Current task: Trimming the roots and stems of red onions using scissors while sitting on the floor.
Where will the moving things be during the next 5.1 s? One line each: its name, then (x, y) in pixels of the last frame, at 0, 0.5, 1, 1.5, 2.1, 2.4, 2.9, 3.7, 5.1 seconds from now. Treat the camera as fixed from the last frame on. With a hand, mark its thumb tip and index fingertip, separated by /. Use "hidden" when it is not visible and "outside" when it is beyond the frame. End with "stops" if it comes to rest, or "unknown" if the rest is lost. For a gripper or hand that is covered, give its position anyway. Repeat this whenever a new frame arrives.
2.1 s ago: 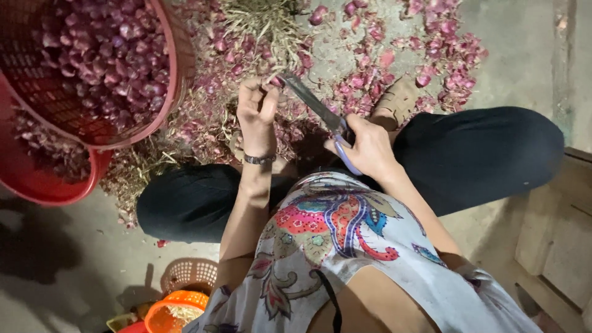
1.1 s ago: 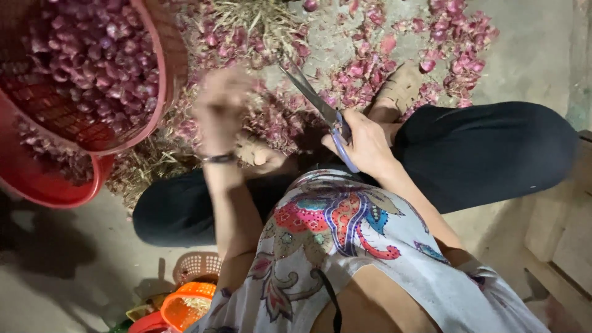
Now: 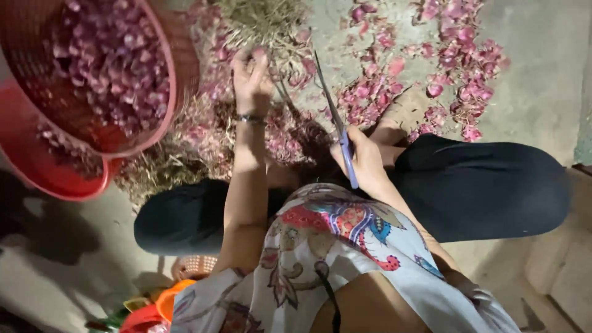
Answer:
scissors with purple handles: (340, 131) (290, 111) (285, 101) (277, 102) (313, 89) (312, 97) (303, 108) (303, 127) (345, 116)
small red onion: hidden (243, 70) (248, 81) (266, 112) (288, 126) (284, 124) (285, 122) (253, 105) hidden
left hand: (266, 59)/(251, 43) (237, 69)/(235, 61) (243, 80)/(233, 65) (269, 107)/(261, 93) (275, 124)/(279, 115) (276, 136)/(279, 112) (293, 136)/(289, 116) (249, 115)/(248, 101) (329, 16)/(337, 10)
right hand: (336, 149)/(340, 140) (290, 117)/(303, 133) (278, 115)/(288, 112) (280, 113)/(286, 98) (298, 125)/(294, 117) (291, 122)/(294, 120) (294, 134)/(303, 128) (304, 152)/(320, 129) (335, 142)/(345, 133)

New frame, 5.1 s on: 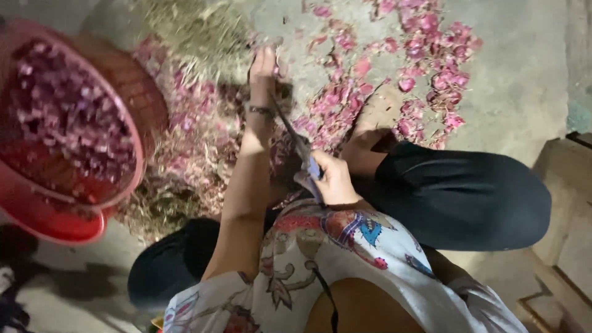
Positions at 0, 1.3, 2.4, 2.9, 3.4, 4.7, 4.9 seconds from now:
scissors with purple handles: (304, 153) (267, 163) (269, 171) (273, 159) (274, 158) (275, 182) (291, 169)
small red onion: hidden (201, 160) (213, 161) (238, 168) (269, 182) hidden hidden
left hand: (271, 50)/(279, 42) (206, 160)/(200, 147) (213, 164)/(211, 152) (238, 168)/(239, 158) (267, 184)/(270, 173) (331, 93)/(343, 57) (305, 126)/(321, 87)
right hand: (299, 179)/(307, 169) (272, 189)/(286, 169) (277, 195)/(289, 178) (268, 183)/(281, 176) (266, 180)/(285, 186) (284, 198)/(286, 181) (289, 190)/(293, 170)

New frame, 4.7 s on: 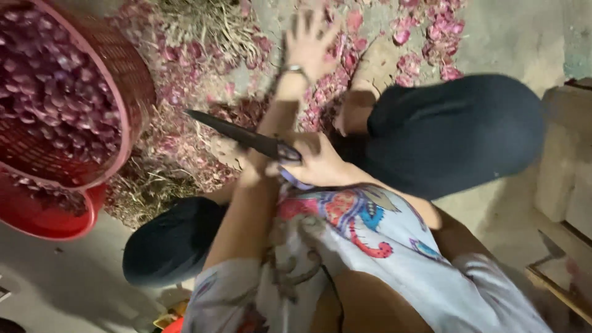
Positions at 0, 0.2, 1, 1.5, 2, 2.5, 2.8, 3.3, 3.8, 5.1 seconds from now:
scissors with purple handles: (268, 147) (285, 132) (282, 110) (251, 104) (246, 103) (227, 105) (238, 112) (268, 102) (257, 120) (270, 109)
bunch of red onions with dried stems: (208, 20) (208, 20) (191, 49) (136, 130) stops
small red onion: hidden hidden hidden (206, 91) (206, 87) (217, 122) (228, 130) (243, 142) (241, 149) (254, 139)
left hand: (325, 55)/(338, 12) (298, 91)/(315, 47) (227, 62)/(228, 64) (207, 87)/(208, 80) (210, 88)/(203, 79) (203, 116)/(208, 107) (217, 124)/(219, 120) (235, 149)/(235, 127) (240, 153)/(236, 133) (246, 144)/(236, 128)
right hand: (279, 164)/(281, 146) (284, 155)/(287, 134) (279, 134)/(290, 127) (247, 118)/(273, 109) (240, 115)/(262, 101) (220, 139)/(219, 117) (238, 143)/(234, 112) (257, 140)/(257, 130) (258, 147)/(268, 145) (263, 132)/(267, 123)

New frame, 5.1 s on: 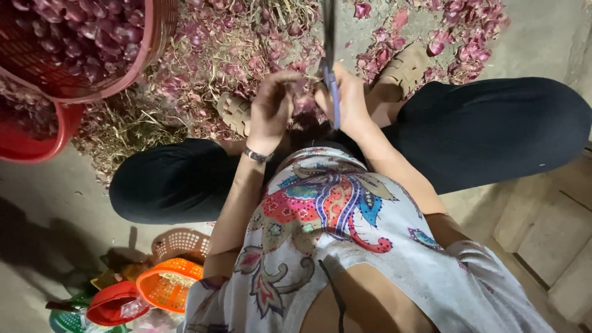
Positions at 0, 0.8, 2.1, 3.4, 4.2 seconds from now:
scissors with purple handles: (329, 67) (332, 58) (347, 56) (317, 92) (321, 100)
small red onion: (304, 93) (295, 89) (300, 89) (256, 59) (267, 69)
left hand: (294, 95)/(294, 72) (297, 96)/(287, 69) (301, 98)/(294, 76) (248, 72)/(244, 59) (259, 75)/(260, 63)
right hand: (313, 89)/(320, 80) (304, 94)/(311, 84) (325, 81)/(326, 78) (313, 127)/(334, 101) (321, 125)/(335, 113)

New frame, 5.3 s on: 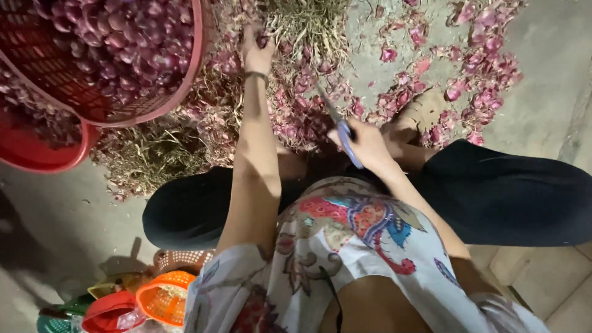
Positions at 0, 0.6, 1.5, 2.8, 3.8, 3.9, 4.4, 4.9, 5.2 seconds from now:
scissors with purple handles: (339, 123) (308, 99) (359, 55) (401, 67) (390, 82) (388, 78) (344, 128) (348, 128) (355, 129)
double-lobed red onion: (262, 41) (259, 58) (324, 72) (355, 102) (333, 116) (330, 113) (288, 91) (294, 95) (303, 103)
left hand: (273, 44)/(266, 27) (270, 62)/(258, 46) (313, 84)/(305, 58) (333, 134)/(334, 130) (340, 135)/(340, 99) (339, 132)/(339, 94) (276, 97)/(282, 95) (296, 103)/(293, 82) (301, 110)/(301, 78)
right hand: (332, 135)/(343, 137) (302, 107)/(320, 107) (327, 90)/(336, 68) (379, 96)/(361, 96) (348, 118)/(349, 106) (351, 117)/(348, 103) (339, 160)/(357, 129) (339, 151)/(358, 144) (345, 142)/(356, 142)

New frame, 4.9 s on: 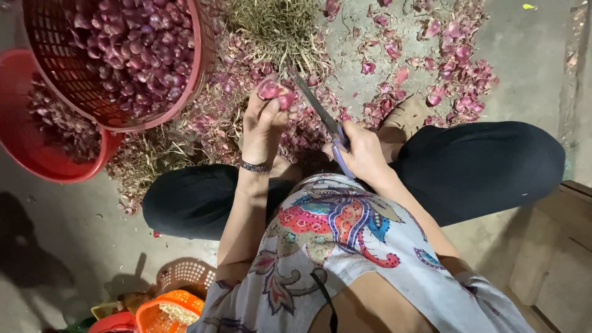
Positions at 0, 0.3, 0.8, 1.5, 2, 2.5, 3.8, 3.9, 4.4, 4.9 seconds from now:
scissors with purple handles: (332, 127) (337, 125) (344, 102) (343, 103) (546, 123) (588, 103) (335, 97) (336, 97) (334, 110) (317, 114)
bunch of red onions with dried stems: (275, 30) (275, 30) (275, 30) (275, 30) (275, 30) (349, 9) (342, 35) stops
double-lobed red onion: (276, 93) (286, 101) (318, 116) (297, 118) hidden hidden hidden hidden hidden hidden
small red onion: hidden hidden hidden hidden hidden hidden (314, 52) (317, 54) (287, 54) (285, 81)
left hand: (277, 97)/(275, 82) (283, 105)/(283, 81) (321, 127)/(320, 97) (287, 105)/(295, 102) (195, 65)/(199, 38) (294, 47)/(274, 19) (312, 62)/(316, 41) (315, 63)/(317, 42) (290, 61)/(276, 44) (280, 80)/(284, 72)
right hand: (325, 149)/(342, 141) (329, 138)/(339, 137) (326, 122)/(333, 119) (322, 115)/(329, 113) (529, 110)/(521, 101) (539, 106)/(531, 106) (329, 101)/(330, 110) (330, 99)/(331, 111) (328, 110)/(335, 130) (318, 118)/(323, 140)

